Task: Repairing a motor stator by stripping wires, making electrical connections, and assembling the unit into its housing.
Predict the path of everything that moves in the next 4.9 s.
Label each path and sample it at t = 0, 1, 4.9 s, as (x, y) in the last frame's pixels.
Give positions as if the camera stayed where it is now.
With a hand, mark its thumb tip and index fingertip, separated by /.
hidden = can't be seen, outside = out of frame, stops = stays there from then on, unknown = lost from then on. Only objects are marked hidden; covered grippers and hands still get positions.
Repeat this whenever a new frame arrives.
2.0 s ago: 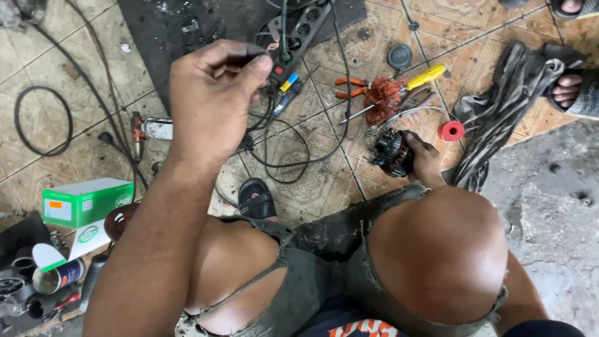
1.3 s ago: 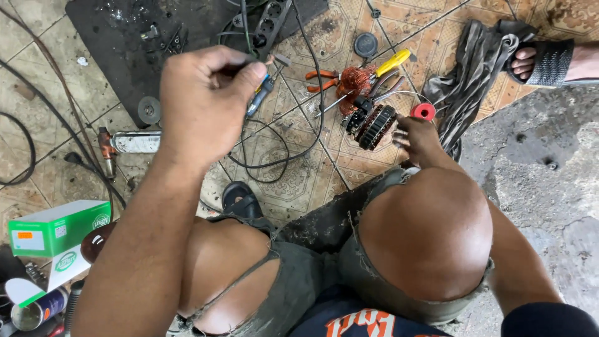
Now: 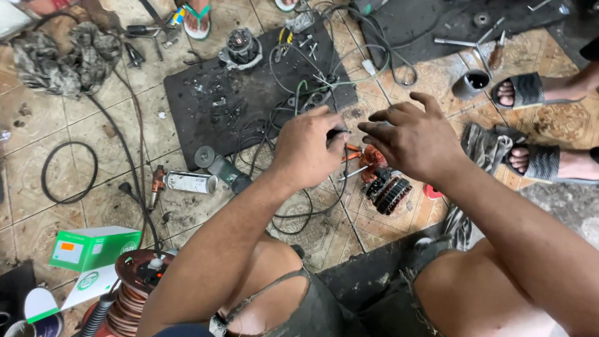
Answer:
small copper wire connector piece: (341, 131) (353, 158) hidden
left hand: (341, 140)/(340, 138) (348, 161)/(343, 160) (344, 311)/(371, 285)
right hand: (370, 141)/(370, 130) (355, 165)/(362, 162) (342, 171)/(344, 167)

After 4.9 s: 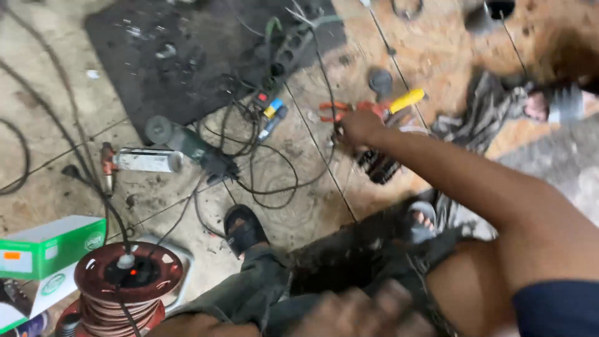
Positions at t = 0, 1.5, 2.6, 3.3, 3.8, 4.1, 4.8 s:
black motor stator with copper windings: (379, 165) (367, 159) (383, 160) (381, 155) (374, 153) (373, 155) (373, 159)
black-handled metal scissors: hidden hidden hidden hidden hidden (362, 90) (354, 104)
left hand: outside/(391, 306) (360, 293)/(365, 257) (350, 277)/(354, 246) (359, 258)/(358, 228) (349, 114)/(336, 100) (345, 109)/(349, 86) (349, 94)/(362, 86)
right hand: (339, 141)/(342, 135) (368, 171)/(375, 126) (377, 170)/(383, 139) (375, 174)/(386, 140) (380, 169)/(383, 140) (378, 167)/(380, 141) (382, 169)/(381, 137)

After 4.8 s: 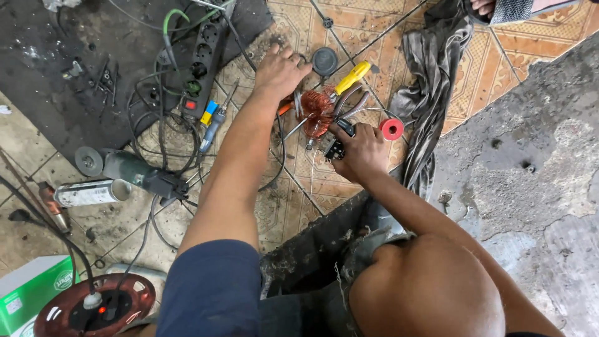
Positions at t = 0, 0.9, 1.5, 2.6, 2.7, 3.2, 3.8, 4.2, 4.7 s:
black-handled metal scissors: (299, 92) (308, 148) (315, 144) (311, 165) (313, 166) (317, 177) (314, 176) (319, 168) (337, 186)
left hand: (291, 80)/(304, 68) (317, 164)/(314, 167) (325, 148)/(321, 149) (322, 162)/(321, 170) (325, 163)/(324, 171) (325, 170)/(328, 171) (329, 180)/(303, 157) (315, 174)/(320, 162) (325, 160)/(323, 172)
right hand: (339, 160)/(331, 124) (336, 152)/(333, 124) (338, 156)/(333, 126) (334, 158)/(331, 130) (333, 158)/(330, 131) (332, 163)/(325, 135) (327, 161)/(327, 134) (337, 161)/(330, 134) (336, 153)/(328, 129)

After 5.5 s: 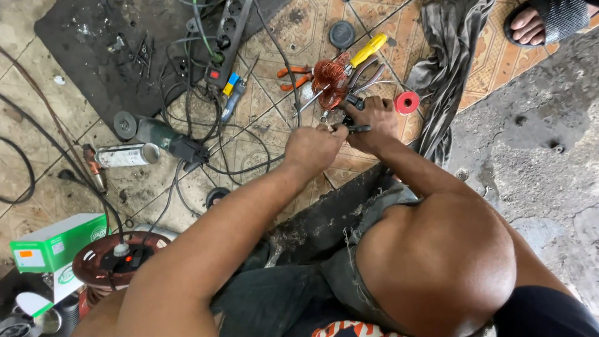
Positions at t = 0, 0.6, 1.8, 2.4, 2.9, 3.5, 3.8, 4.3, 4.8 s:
black motor stator with copper windings: (351, 112) (347, 123) (350, 127) (347, 125) (346, 125) (347, 130) (346, 127) stops
black-handled metal scissors: (344, 129) (329, 139) (343, 158) (332, 146) (326, 149) (336, 164) (324, 150) (338, 159) (329, 148)
left hand: (330, 149)/(332, 128) (337, 154)/(336, 152) (339, 156)/(336, 140) (337, 156)/(334, 154) (334, 151)/(337, 156) (329, 162)/(328, 146) (334, 150)/(338, 158) (335, 158)/(331, 147) (334, 150)/(338, 155)
right hand: (347, 131)/(344, 105) (351, 139)/(344, 109) (347, 144)/(343, 114) stops

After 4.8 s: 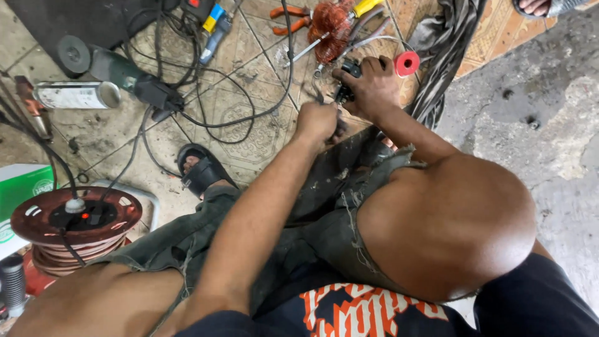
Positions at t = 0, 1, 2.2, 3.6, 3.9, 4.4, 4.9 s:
black motor stator with copper windings: (346, 82) (344, 84) (358, 62) (355, 59) (352, 61) (348, 63) (342, 66)
black-handled metal scissors: (327, 104) (337, 120) (344, 84) (347, 80) (349, 84) (352, 92) (351, 95)
left hand: (332, 107)/(335, 113) (327, 118)/(325, 101) (344, 94)/(341, 89) (342, 91)/(338, 86) (341, 94)/(336, 88) (343, 101)/(336, 92) (333, 97)/(330, 91)
right hand: (345, 106)/(337, 71) (346, 102)/(335, 70) (353, 76)/(365, 39) (339, 73)/(360, 36) (338, 77)/(360, 37) (340, 81)/(356, 39) (329, 84)/(346, 42)

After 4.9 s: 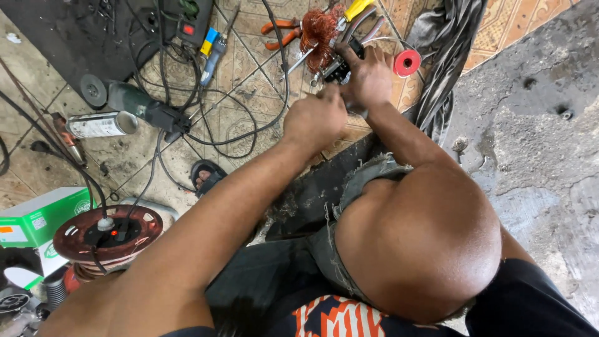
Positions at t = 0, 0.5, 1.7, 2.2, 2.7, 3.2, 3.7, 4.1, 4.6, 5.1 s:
black motor stator with copper windings: (338, 68) (341, 67) (338, 86) (338, 86) (337, 81) (336, 79) (335, 87) (335, 90) (336, 83) (339, 86)
black-handled metal scissors: (344, 101) (339, 93) (325, 103) (331, 92) (316, 94) (328, 103) (326, 97) (325, 95) (327, 111) (316, 109)
left hand: (325, 105)/(322, 99) (324, 99)/(319, 100) (310, 106)/(309, 100) (320, 105)/(314, 106) (321, 97)/(319, 107) (326, 109)/(312, 102) (315, 114)/(316, 111) (319, 109)/(318, 103) (336, 116)/(323, 101) (320, 106)/(324, 112)
right hand: (327, 88)/(339, 43) (336, 92)/(336, 44) (349, 83)/(334, 46) (338, 87)/(332, 52) (344, 83)/(333, 51) (344, 85)/(330, 47) (343, 87)/(330, 52) (340, 86)/(328, 55) (346, 85)/(333, 56) (347, 77)/(337, 62)

